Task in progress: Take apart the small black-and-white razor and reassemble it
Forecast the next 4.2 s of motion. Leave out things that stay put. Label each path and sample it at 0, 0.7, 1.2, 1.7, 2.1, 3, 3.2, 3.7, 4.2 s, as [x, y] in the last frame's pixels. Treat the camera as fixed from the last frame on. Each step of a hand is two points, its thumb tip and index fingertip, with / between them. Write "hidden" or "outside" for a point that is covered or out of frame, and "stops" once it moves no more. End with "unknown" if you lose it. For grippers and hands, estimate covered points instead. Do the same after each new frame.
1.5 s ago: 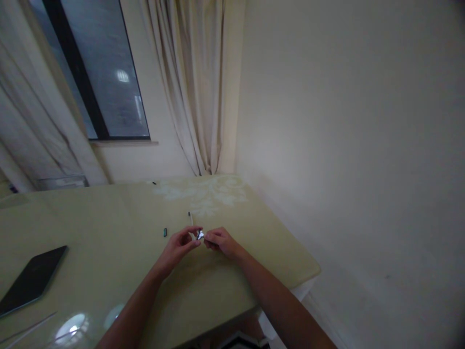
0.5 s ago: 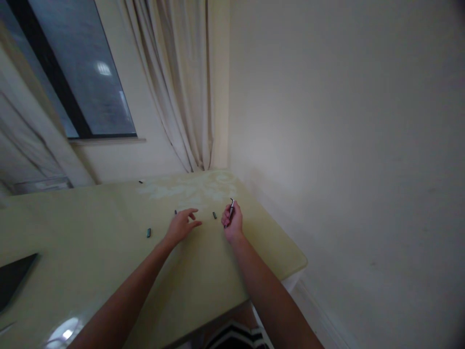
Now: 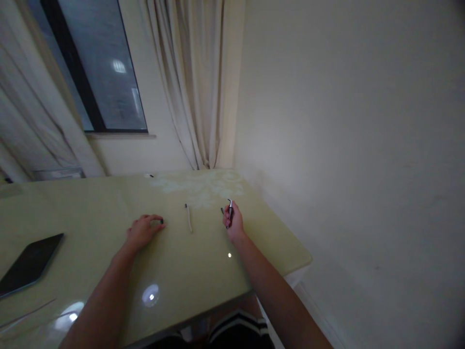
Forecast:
black-and-white razor handle: [230, 212] [213, 220] [214, 223] [213, 223] [210, 220] stops
small razor blade cartridge: [162, 222] [202, 220] [201, 223] [200, 222] [198, 217] stops
left hand: [164, 224]/[161, 220] [205, 226]/[203, 214] [202, 219]/[202, 230] [201, 221]/[204, 221] [199, 220]/[201, 212] [199, 223]/[201, 213] stops
right hand: [231, 199]/[226, 210] [203, 223]/[203, 223] [202, 227]/[205, 227] [201, 226]/[203, 220] [206, 218]/[208, 220] [206, 219]/[207, 223] [207, 218]/[207, 223] [206, 219]/[205, 224] [206, 219]/[204, 225]

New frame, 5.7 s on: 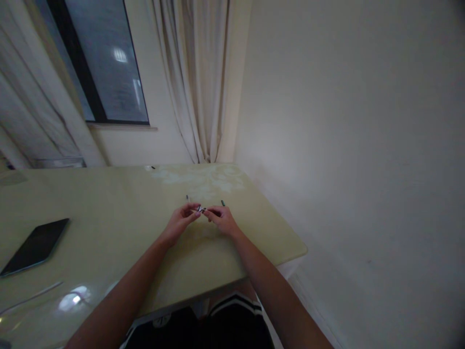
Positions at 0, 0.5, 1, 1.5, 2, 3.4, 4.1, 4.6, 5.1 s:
black-and-white razor handle: [209, 211] [209, 211] [238, 202] hidden hidden [236, 205] stops
small razor blade cartridge: [222, 203] [222, 203] [222, 203] [220, 201] [219, 201] [212, 215] [206, 211] stops
small razor blade cartridge: [199, 208] [197, 208] [232, 195] stops
white toothbrush: [188, 200] [188, 200] [189, 208] [226, 198] [235, 207] [224, 211] [223, 209] stops
left hand: [202, 213]/[200, 207] [200, 210]/[197, 207] [193, 218]/[188, 226] [212, 212]/[209, 219] [222, 205]/[219, 202] [212, 218]/[210, 214] [210, 215]/[206, 206] stops
right hand: [203, 212]/[202, 215] [204, 212]/[205, 213] [236, 201]/[237, 203] [225, 194]/[222, 203] [238, 192]/[230, 201] [212, 209]/[212, 214] [222, 198]/[215, 206] [220, 200]/[223, 207] [221, 199]/[221, 206]

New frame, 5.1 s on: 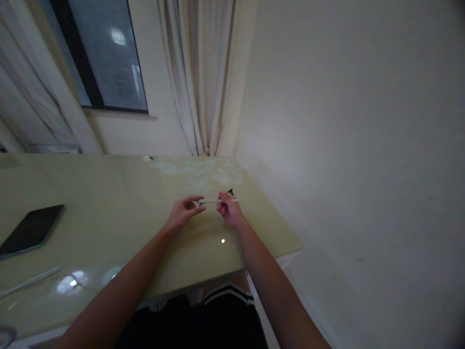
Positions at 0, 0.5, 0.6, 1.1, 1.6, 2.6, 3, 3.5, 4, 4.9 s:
small razor blade cartridge: [201, 203] [200, 203] [201, 202] [201, 204] [201, 202] [200, 203] [200, 203] [199, 203] [196, 201] [219, 197]
white toothbrush: [219, 201] [221, 200] [221, 203] [223, 202] [224, 202] [225, 200] [224, 202] [224, 201] [228, 200] [264, 186]
left hand: [206, 207]/[203, 199] [205, 207]/[202, 200] [205, 208]/[202, 200] [206, 208]/[203, 201] [206, 208]/[203, 201] [205, 207]/[202, 201] [205, 206]/[201, 200] [204, 206]/[201, 200] [200, 203]/[197, 196] [223, 200]/[220, 196]
right hand: [219, 193]/[220, 199] [218, 191]/[217, 199] [218, 192]/[216, 199] [217, 192]/[216, 200] [217, 192]/[215, 200] [218, 191]/[217, 199] [218, 191]/[215, 199] [218, 190]/[213, 199] [218, 190]/[212, 199] [250, 195]/[249, 186]

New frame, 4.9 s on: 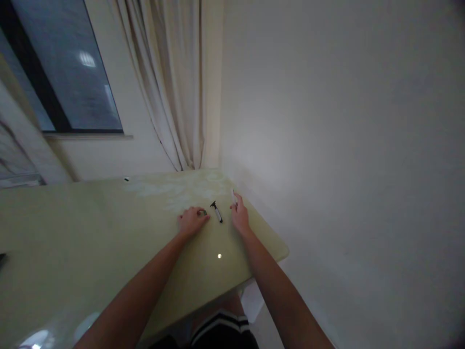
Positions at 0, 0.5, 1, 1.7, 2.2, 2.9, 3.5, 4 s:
black-and-white razor handle: [218, 213] [218, 213] [218, 213] [217, 213] [217, 213] [196, 214] [157, 223] [157, 223]
small razor blade cartridge: [203, 212] [203, 213] [204, 215] [203, 214] [204, 214] [159, 223] [147, 225] [135, 227]
small razor blade cartridge: [213, 204] [213, 204] [213, 204] [213, 204] [211, 204] [187, 208] [153, 212] [153, 212]
white toothbrush: [235, 199] [228, 205] [225, 207] [219, 205] [219, 205] [219, 205] [219, 205] [208, 208]
left hand: [207, 215]/[204, 211] [204, 216]/[200, 210] [203, 219]/[201, 214] [205, 216]/[200, 211] [205, 218]/[205, 214] [163, 224]/[162, 222] [150, 227]/[150, 224] [140, 227]/[138, 225]
right hand: [234, 205]/[233, 195] [230, 212]/[229, 206] [232, 212]/[229, 206] [220, 210]/[222, 210] [218, 215]/[219, 214] [198, 217]/[199, 218] [174, 216]/[180, 215] [218, 215]/[214, 210]

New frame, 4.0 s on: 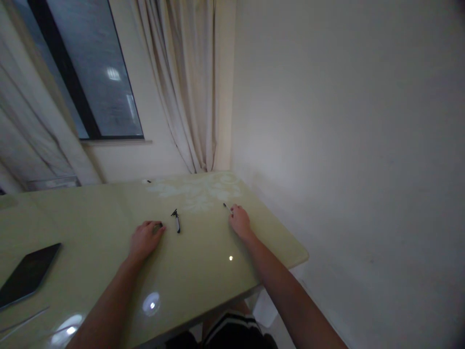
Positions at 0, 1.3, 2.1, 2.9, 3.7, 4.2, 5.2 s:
black-and-white razor handle: [177, 223] [177, 223] [178, 223] [178, 216] [201, 228] [207, 216] [232, 208]
small razor blade cartridge: [174, 212] [174, 212] [174, 213] [176, 203] [187, 221] [188, 212] [219, 212]
white toothbrush: [230, 210] [193, 222] stops
left hand: [163, 226]/[160, 224] [156, 219]/[154, 222] [183, 229]/[174, 238] [181, 223]/[178, 231] [189, 225]/[190, 216] [189, 223]/[189, 214] [168, 226]/[160, 217]
right hand: [233, 217]/[229, 212] [204, 217]/[205, 216] [203, 222]/[202, 220] [202, 215]/[200, 220] [195, 221]/[193, 231] [203, 209]/[200, 218] [229, 208]/[229, 207]

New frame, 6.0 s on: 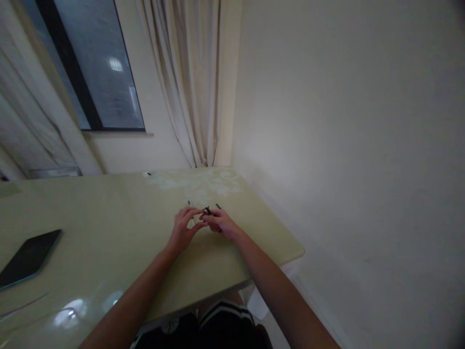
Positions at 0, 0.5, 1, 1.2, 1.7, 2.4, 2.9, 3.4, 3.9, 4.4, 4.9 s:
left hand: [206, 220]/[203, 212] [205, 220]/[203, 213] [200, 215]/[201, 222] [201, 217]/[201, 223] [202, 219]/[204, 219] [197, 218]/[199, 209] stops

